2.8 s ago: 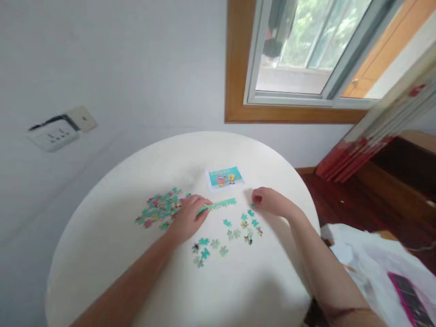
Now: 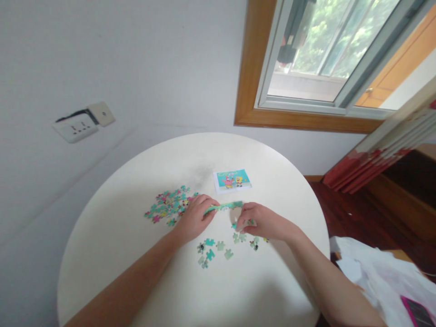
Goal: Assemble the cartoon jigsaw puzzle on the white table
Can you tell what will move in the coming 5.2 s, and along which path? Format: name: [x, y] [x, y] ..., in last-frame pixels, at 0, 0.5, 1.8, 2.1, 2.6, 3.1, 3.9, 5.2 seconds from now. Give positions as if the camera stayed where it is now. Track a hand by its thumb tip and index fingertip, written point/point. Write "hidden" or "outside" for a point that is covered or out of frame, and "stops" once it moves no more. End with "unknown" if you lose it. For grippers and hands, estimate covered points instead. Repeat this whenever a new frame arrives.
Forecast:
pale green puzzle piece: [236, 238] [234, 238] [226, 236] stops
dark teal puzzle piece: [261, 228] [261, 228] [261, 228] [261, 228] [261, 228] [260, 225] [262, 216] hidden
right hand: [244, 230]/[237, 231] [240, 241]/[234, 239] [267, 222]/[259, 222] [270, 228]/[263, 227] [271, 223]/[262, 227] [269, 226]/[263, 227] [265, 224]/[258, 225] [257, 220]/[251, 221]

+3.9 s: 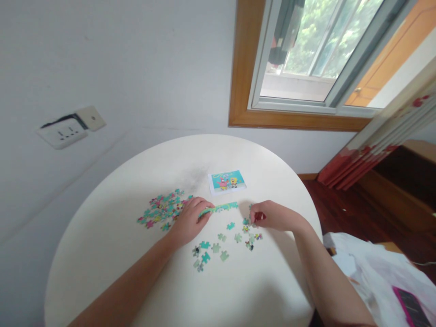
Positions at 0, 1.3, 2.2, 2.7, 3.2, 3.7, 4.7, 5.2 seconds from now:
teal corner puzzle piece: [246, 222] [246, 220] [241, 199] [241, 201] stops
left hand: [209, 212]/[213, 209] [208, 212]/[213, 210] [208, 212]/[213, 209] [209, 213]/[213, 209] [208, 212]/[214, 209] [208, 212]/[214, 209] [194, 216]/[196, 213] [195, 215]/[196, 212]
right hand: [260, 224]/[253, 225] [253, 220]/[246, 221] [242, 200]/[240, 198] [242, 199]/[240, 203] [243, 196]/[241, 199] [244, 203]/[239, 204] [248, 206]/[243, 205] [245, 205]/[243, 205]

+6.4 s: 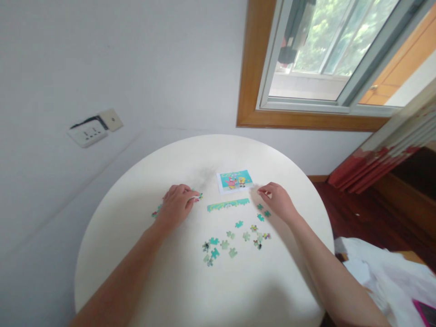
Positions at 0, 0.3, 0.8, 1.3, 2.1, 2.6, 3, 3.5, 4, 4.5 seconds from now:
left hand: [194, 199]/[199, 195] [197, 199]/[200, 196] [192, 195]/[196, 192] [208, 212]/[209, 204] [208, 209]/[209, 205] [210, 209]/[210, 206] [210, 210]/[210, 206] [208, 204]/[212, 199] [211, 208]/[215, 205] [212, 211]/[214, 213]
right hand: [261, 192]/[259, 194] [260, 193]/[257, 194] [266, 192]/[262, 193] [265, 207]/[260, 205] [254, 203]/[250, 201] [253, 201]/[250, 201] [252, 201]/[250, 201] [257, 194]/[255, 196] stops

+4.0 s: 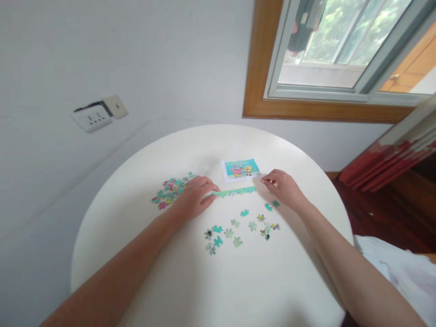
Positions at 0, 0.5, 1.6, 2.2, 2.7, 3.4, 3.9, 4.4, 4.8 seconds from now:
teal edge puzzle piece: [217, 229] [217, 229] [228, 208] [230, 208] [238, 209] [238, 210] [260, 191] [256, 191] [256, 194]
left hand: [214, 196]/[218, 193] [215, 198]/[218, 201] [228, 206]/[225, 207] [217, 192]/[221, 189] stops
right hand: [265, 181]/[261, 183] [266, 180]/[262, 182] [249, 199]/[242, 201] [228, 211]/[234, 206] [242, 213]/[236, 203] [241, 213]/[238, 210] [265, 193]/[263, 191] [259, 193]/[256, 192] [263, 191]/[257, 191]

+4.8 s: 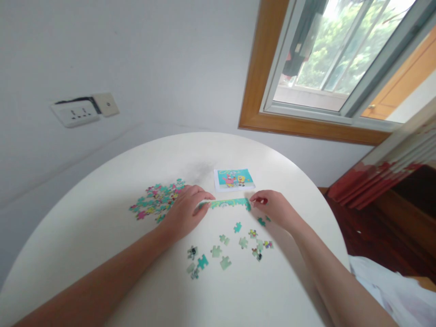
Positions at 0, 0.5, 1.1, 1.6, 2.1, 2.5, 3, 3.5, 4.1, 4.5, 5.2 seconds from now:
left hand: [206, 203]/[213, 201] [207, 203]/[212, 201] [207, 203]/[213, 201] [200, 204]/[205, 201] [195, 206]/[196, 205] [197, 205]/[198, 205] [199, 203]/[200, 202] [200, 203]/[200, 202] [200, 204]/[203, 202] stops
right hand: [257, 203]/[250, 204] [257, 206]/[249, 204] [252, 207]/[247, 205] [259, 205]/[253, 206] [259, 205]/[252, 205] [257, 204]/[251, 205] [259, 203]/[252, 203] [258, 203]/[252, 203] [273, 220]/[263, 218] [269, 223]/[261, 221] [242, 230]/[239, 227]

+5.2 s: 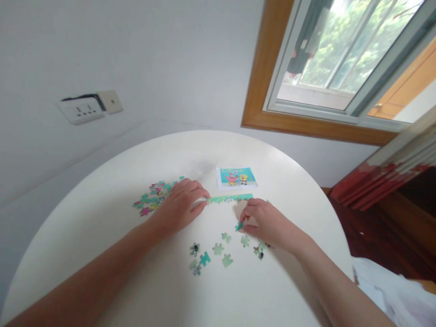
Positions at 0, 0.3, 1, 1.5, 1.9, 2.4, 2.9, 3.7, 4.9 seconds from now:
dark teal puzzle piece: [270, 217] [270, 217] [270, 217] [270, 217] [270, 217] [270, 217] [270, 218] [259, 204] [256, 209]
turquoise puzzle piece: [240, 226] [241, 224] [244, 221] [243, 216] [266, 204] [266, 209] [266, 209] [266, 209] hidden
right hand: [243, 229]/[241, 226] [244, 226]/[244, 223] [253, 222]/[249, 222] [253, 219]/[244, 217] [274, 204]/[265, 204] [277, 210]/[272, 211] [281, 220]/[274, 220] [265, 205]/[262, 204] [260, 210]/[258, 210]

